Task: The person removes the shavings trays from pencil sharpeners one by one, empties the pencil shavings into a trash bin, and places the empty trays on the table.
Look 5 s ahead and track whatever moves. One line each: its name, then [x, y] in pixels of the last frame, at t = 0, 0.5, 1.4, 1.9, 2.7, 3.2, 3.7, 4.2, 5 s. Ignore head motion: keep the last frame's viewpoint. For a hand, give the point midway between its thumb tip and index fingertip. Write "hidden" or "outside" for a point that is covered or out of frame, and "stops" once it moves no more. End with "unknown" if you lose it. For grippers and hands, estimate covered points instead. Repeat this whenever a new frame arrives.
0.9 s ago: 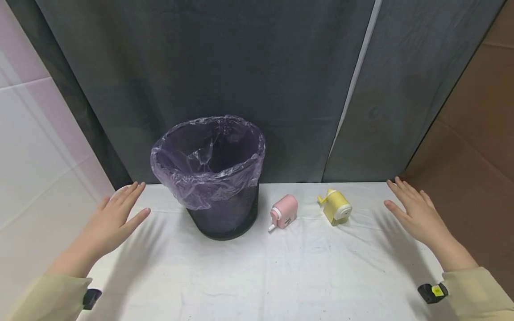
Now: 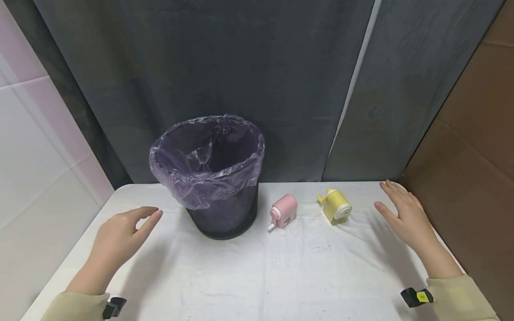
yellow pencil sharpener: [336, 206] [336, 206] [336, 206] [336, 206] [336, 206] [336, 204] [336, 204] [334, 203] [326, 202]
left hand: [150, 210] [167, 218] [211, 232] [229, 230] [248, 220] [253, 216] [250, 213] [247, 212] [244, 209]
right hand: [365, 192] [357, 193] [345, 192] [338, 194] [330, 196] [328, 200] [330, 202] [328, 200] [320, 199]

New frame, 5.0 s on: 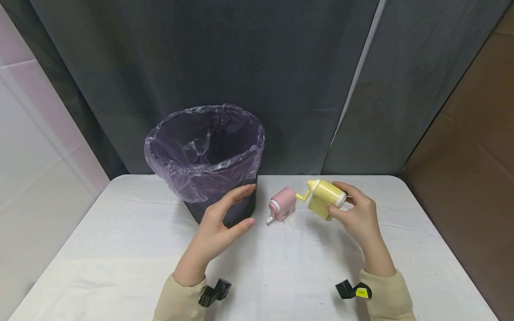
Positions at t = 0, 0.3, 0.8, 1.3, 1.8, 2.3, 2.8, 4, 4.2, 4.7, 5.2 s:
yellow pencil sharpener: [326, 197] [322, 201] [315, 207] [305, 216] [296, 223] [293, 226] [290, 229] [282, 229] [280, 227] stops
left hand: [243, 204] [245, 204] [247, 207] [252, 209] [262, 217] [269, 224] [272, 226] [266, 227] [262, 224] stops
right hand: [320, 194] [317, 197] [309, 205] [301, 213] [291, 220] [288, 223] [285, 226] [283, 227] [282, 230] [280, 233] [281, 236]

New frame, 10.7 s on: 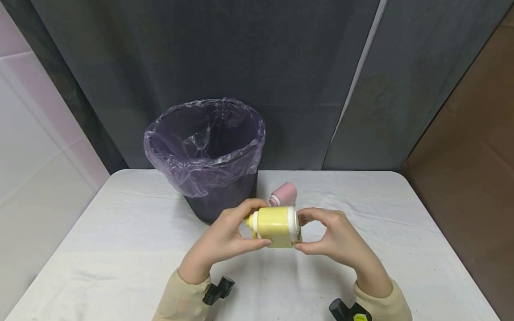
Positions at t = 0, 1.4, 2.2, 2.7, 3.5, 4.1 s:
yellow pencil sharpener: [273, 226] [256, 217] [254, 228] [244, 240] [239, 249] [237, 256]
translucent yellow shavings tray: [298, 232] [305, 218] [306, 216] [308, 213] [308, 195] [303, 176]
right hand: [284, 231] [303, 219] [305, 217] [307, 215] [308, 199] [303, 182]

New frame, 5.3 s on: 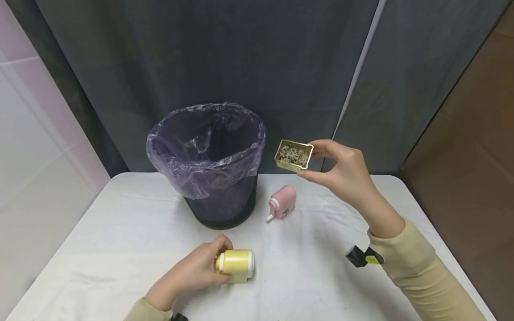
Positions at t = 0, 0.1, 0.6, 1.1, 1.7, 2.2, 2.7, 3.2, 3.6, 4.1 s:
translucent yellow shavings tray: [293, 156] [292, 154] [287, 144] [284, 144] [287, 140] [285, 130] [282, 121] [269, 119] [261, 118] [253, 117]
left hand: [220, 264] [220, 264] [219, 266] [213, 247] [167, 204] [151, 173] [160, 164] [167, 167] stops
right hand: [293, 162] [292, 160] [287, 151] [284, 149] [286, 145] [285, 135] [280, 127] [267, 124] [257, 124] [249, 122]

